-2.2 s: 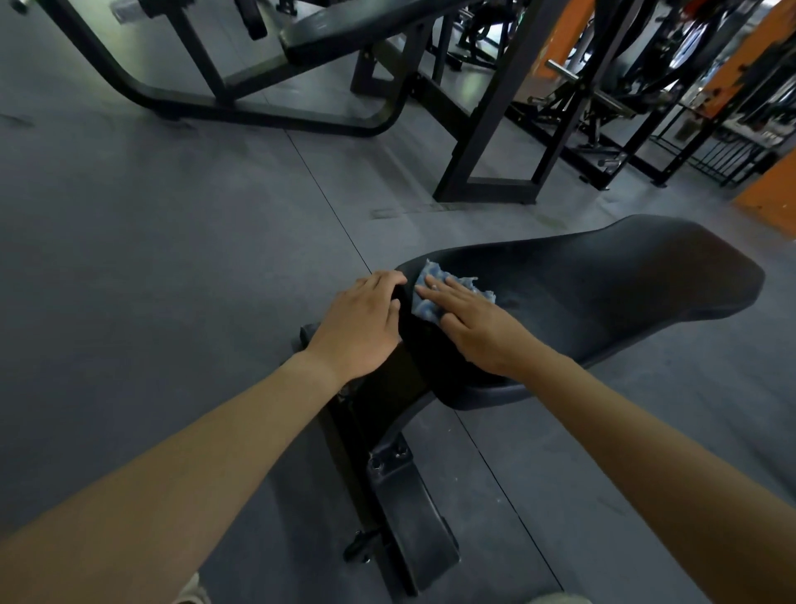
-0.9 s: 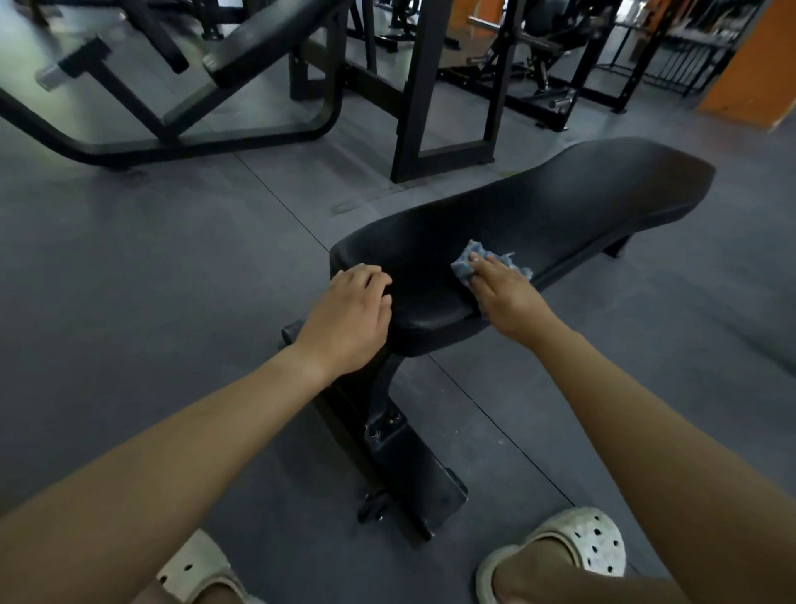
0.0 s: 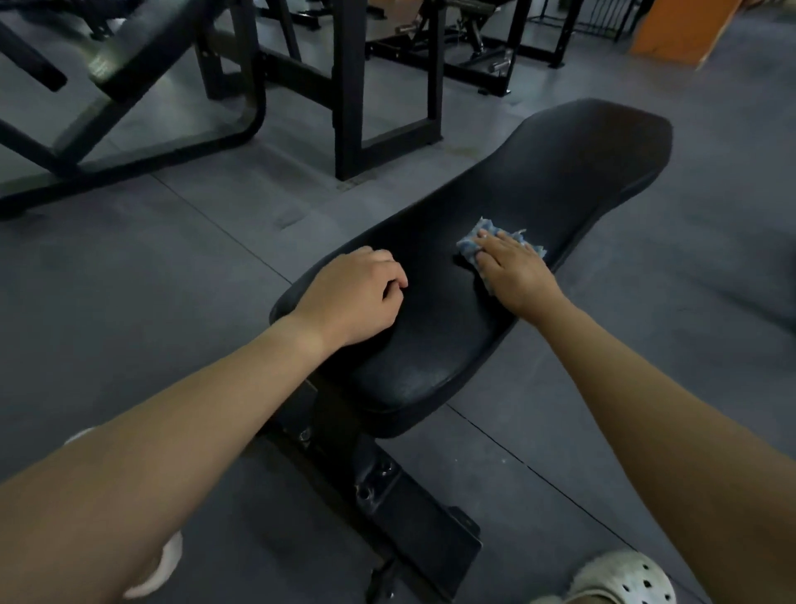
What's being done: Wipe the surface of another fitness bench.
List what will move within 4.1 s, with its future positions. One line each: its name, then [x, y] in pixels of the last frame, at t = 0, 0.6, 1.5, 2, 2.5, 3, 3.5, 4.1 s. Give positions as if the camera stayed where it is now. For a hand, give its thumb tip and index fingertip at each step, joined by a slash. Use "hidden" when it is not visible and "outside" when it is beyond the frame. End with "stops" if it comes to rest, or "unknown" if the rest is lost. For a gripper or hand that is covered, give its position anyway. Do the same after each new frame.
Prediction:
small blue cleaning cloth: [493, 243] [482, 300] [386, 390] [364, 361] [373, 303] [367, 298] [362, 362] [337, 360]
left hand: [397, 277]/[407, 278] [385, 294]/[396, 293] [296, 326]/[320, 313] [297, 328]/[326, 311] [301, 282]/[316, 283] [314, 270]/[327, 274] [295, 287]/[333, 280] [295, 281]/[333, 278]
right hand: [483, 253]/[474, 236] [463, 315]/[456, 294] [357, 392]/[393, 371] [321, 372]/[363, 341] [339, 303]/[376, 283] [338, 299]/[375, 283] [339, 351]/[386, 352] [318, 349]/[356, 370]

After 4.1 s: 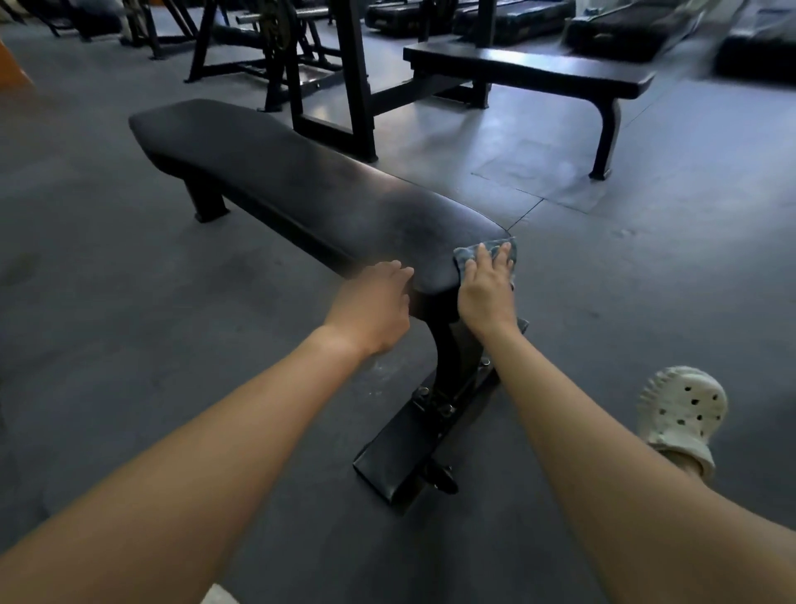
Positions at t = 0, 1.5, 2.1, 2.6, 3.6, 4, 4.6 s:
small blue cleaning cloth: [484, 257] [359, 251] [329, 222] [406, 260] [421, 288] [458, 273] [415, 248]
left hand: [403, 291]/[406, 261] [301, 258]/[318, 232] [286, 239]/[300, 226] [333, 257]/[350, 245] [345, 266]/[352, 261] [346, 259]/[349, 257] [316, 242]/[335, 232]
right hand: [477, 266]/[487, 250] [353, 285]/[353, 239] [304, 242]/[324, 209] [382, 260]/[413, 252] [404, 289]/[445, 288] [438, 271]/[470, 275] [386, 240]/[417, 235]

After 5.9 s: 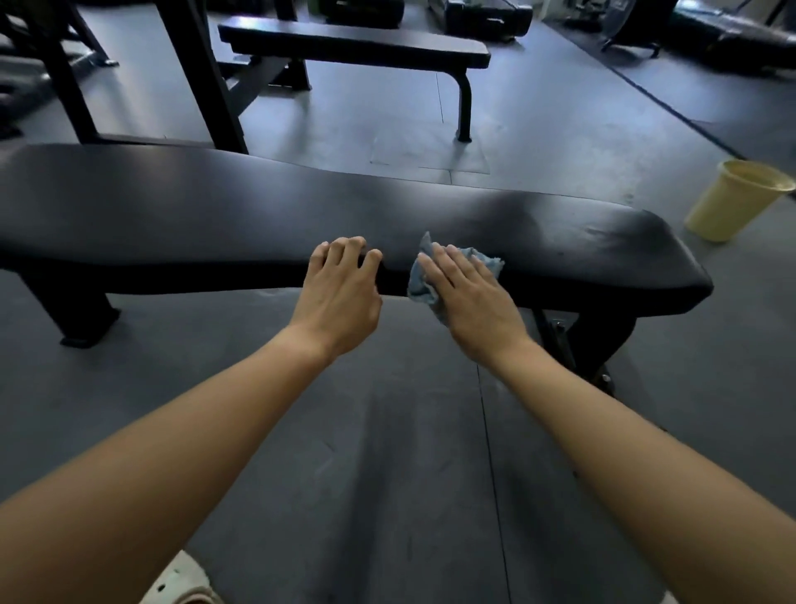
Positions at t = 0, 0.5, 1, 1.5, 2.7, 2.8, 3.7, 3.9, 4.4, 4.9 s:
small blue cleaning cloth: [445, 271] [410, 259] [440, 259] [296, 246] [265, 246] [246, 250] [301, 249] [312, 253] [169, 250] [130, 249]
left hand: [368, 290]/[370, 261] [333, 269]/[344, 255] [332, 278]/[345, 257] [237, 264]/[230, 252] [141, 291]/[135, 266] [148, 286]/[138, 265] [236, 291]/[252, 255] [197, 288]/[203, 251] [83, 284]/[92, 243] [0, 275]/[13, 230]
right hand: [444, 298]/[433, 254] [399, 284]/[402, 243] [422, 278]/[435, 246] [286, 271]/[289, 234] [248, 272]/[257, 236] [238, 279]/[236, 235] [291, 280]/[281, 236] [313, 282]/[300, 239] [177, 280]/[139, 232] [137, 282]/[101, 232]

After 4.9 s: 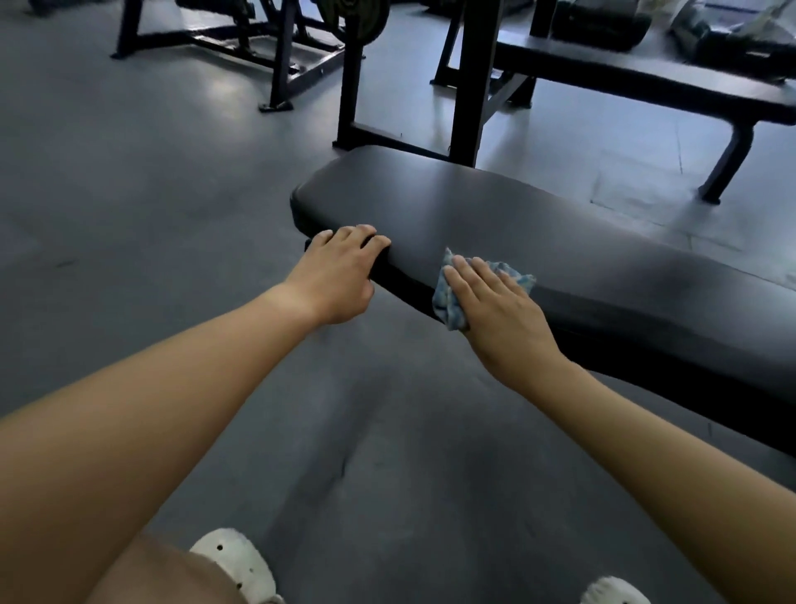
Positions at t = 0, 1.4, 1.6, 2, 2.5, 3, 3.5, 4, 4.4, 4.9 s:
small blue cleaning cloth: [473, 288] [344, 221] [321, 201] [340, 217] [353, 210] [385, 224] [501, 263] [486, 264] [457, 243] [452, 249]
left hand: [365, 279]/[379, 239] [296, 242]/[294, 199] [296, 235]/[293, 196] [293, 239]/[298, 204] [315, 229]/[315, 208] [346, 240]/[343, 219] [421, 263]/[411, 251] [426, 266]/[409, 262] [423, 267]/[409, 260] [425, 265]/[414, 245]
right hand: [464, 319]/[456, 265] [343, 248]/[325, 200] [311, 227]/[300, 182] [330, 241]/[319, 198] [331, 222]/[335, 192] [360, 225]/[367, 201] [490, 261]/[486, 234] [469, 264]/[465, 234] [438, 246]/[437, 218] [435, 253]/[429, 226]

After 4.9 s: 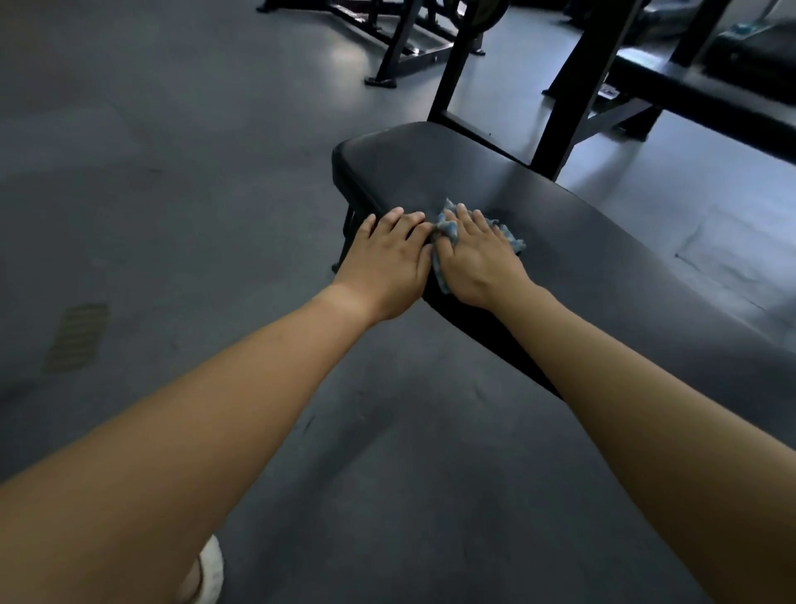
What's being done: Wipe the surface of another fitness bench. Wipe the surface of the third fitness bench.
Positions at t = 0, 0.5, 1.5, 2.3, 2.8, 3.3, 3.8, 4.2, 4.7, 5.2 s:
small blue cleaning cloth: [465, 237] [516, 342] hidden hidden hidden hidden hidden hidden hidden hidden
left hand: [427, 242]/[427, 222] [483, 330]/[463, 300] unknown
right hand: [443, 234]/[452, 209] [515, 347]/[507, 331] unknown

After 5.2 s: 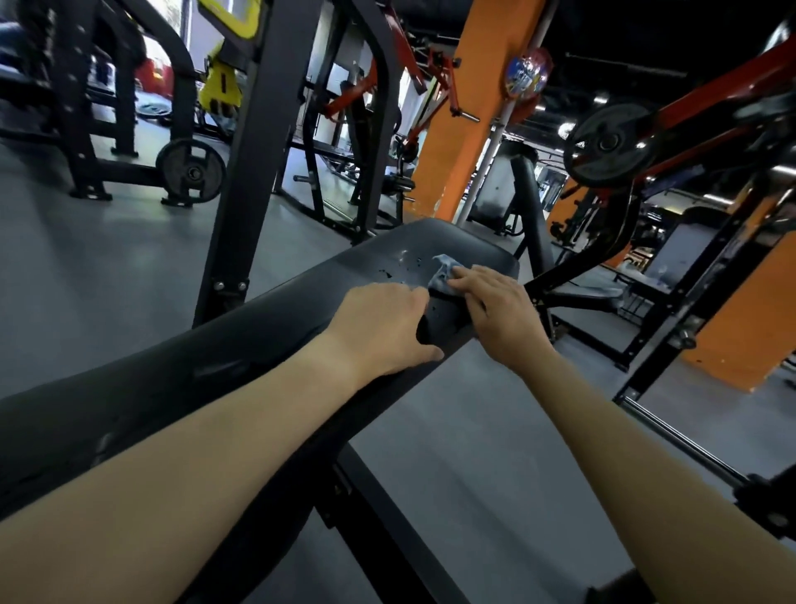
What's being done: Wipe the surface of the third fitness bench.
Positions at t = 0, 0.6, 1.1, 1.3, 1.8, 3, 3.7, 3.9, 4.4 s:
small blue cleaning cloth: [446, 275] [451, 271] [463, 269] [477, 252] [457, 277] [412, 287] [411, 257] [397, 256] [417, 251]
left hand: [449, 344]/[418, 305] [453, 338]/[420, 310] [448, 340]/[419, 315] [448, 342]/[416, 320] [426, 363]/[405, 322] [426, 360]/[404, 326] [427, 359]/[409, 316] stops
right hand: [471, 296]/[453, 285] [478, 288]/[453, 277] [481, 295]/[461, 276] [497, 268]/[476, 253] [483, 304]/[464, 279] [441, 310]/[416, 294] [439, 274]/[407, 260] [415, 278]/[390, 260] [436, 272]/[409, 255]

